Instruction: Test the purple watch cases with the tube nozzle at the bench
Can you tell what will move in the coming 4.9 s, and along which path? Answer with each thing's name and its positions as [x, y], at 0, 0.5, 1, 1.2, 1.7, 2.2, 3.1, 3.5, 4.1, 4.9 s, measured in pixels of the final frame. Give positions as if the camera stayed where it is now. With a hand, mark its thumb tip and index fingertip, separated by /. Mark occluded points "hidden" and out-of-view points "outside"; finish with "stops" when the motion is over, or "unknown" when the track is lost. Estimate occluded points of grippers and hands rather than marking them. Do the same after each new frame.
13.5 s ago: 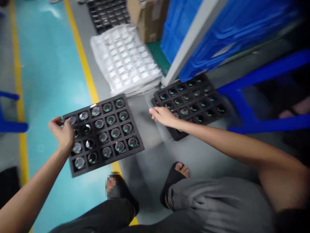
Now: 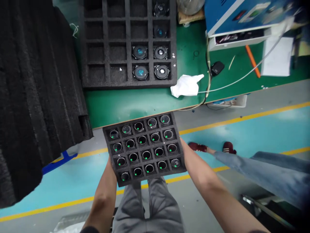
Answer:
white paper form: [277, 57] [277, 57] [277, 44] outside [253, 68] [253, 68] [253, 68] [247, 67] stops
black pen: [296, 54] [296, 54] [296, 54] [298, 50] [305, 38] [284, 111] [281, 80] [289, 70] [280, 60] [283, 61]

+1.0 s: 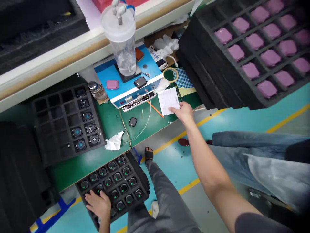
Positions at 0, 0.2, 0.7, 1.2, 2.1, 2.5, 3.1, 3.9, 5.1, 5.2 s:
white paper form: [169, 101] [177, 106] [153, 126] [153, 126] [153, 126] [152, 124] [156, 122] stops
black pen: [180, 95] [181, 94] [183, 93] [177, 151] [175, 125] [177, 119] [168, 115] [170, 116] [167, 118] [167, 118]
left hand: [101, 190]/[90, 189] [103, 190]/[91, 187] [151, 155]/[151, 147] [163, 155]/[160, 146] [159, 145]/[155, 143] [157, 141]/[153, 141] [151, 133]/[149, 133] stops
right hand: [169, 107]/[176, 105] [182, 107]/[183, 106] [172, 97]/[174, 98] [171, 153]/[173, 150] [166, 124]/[164, 123] [167, 117]/[165, 113] [153, 118]/[153, 120] [154, 117]/[153, 119] [152, 119]/[151, 121] [152, 119]/[151, 121]

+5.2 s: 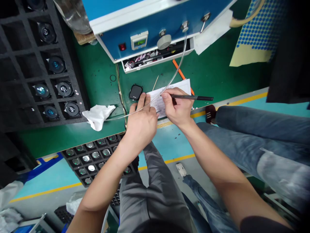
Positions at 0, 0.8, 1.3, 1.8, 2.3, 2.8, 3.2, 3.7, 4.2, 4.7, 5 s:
black pen: [187, 96] [188, 97] [188, 97] [189, 97] [194, 96] [191, 95] [192, 94] [191, 96] [194, 95] [192, 95] [192, 96]
right hand: [165, 94]/[161, 97] [165, 93]/[161, 97] [166, 94]/[162, 98] [167, 94]/[163, 99] [171, 91]/[167, 94] [166, 93]/[163, 95] [167, 92]/[164, 96] stops

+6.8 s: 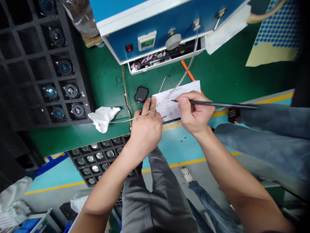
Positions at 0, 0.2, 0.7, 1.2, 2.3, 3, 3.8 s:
black pen: [213, 104] [210, 100] [212, 102] [200, 103] [209, 101] [209, 101] [206, 102]
right hand: [181, 100]/[176, 102] [180, 98]/[175, 102] [179, 97]/[175, 100] [173, 101]/[170, 104] [180, 98]/[175, 102] stops

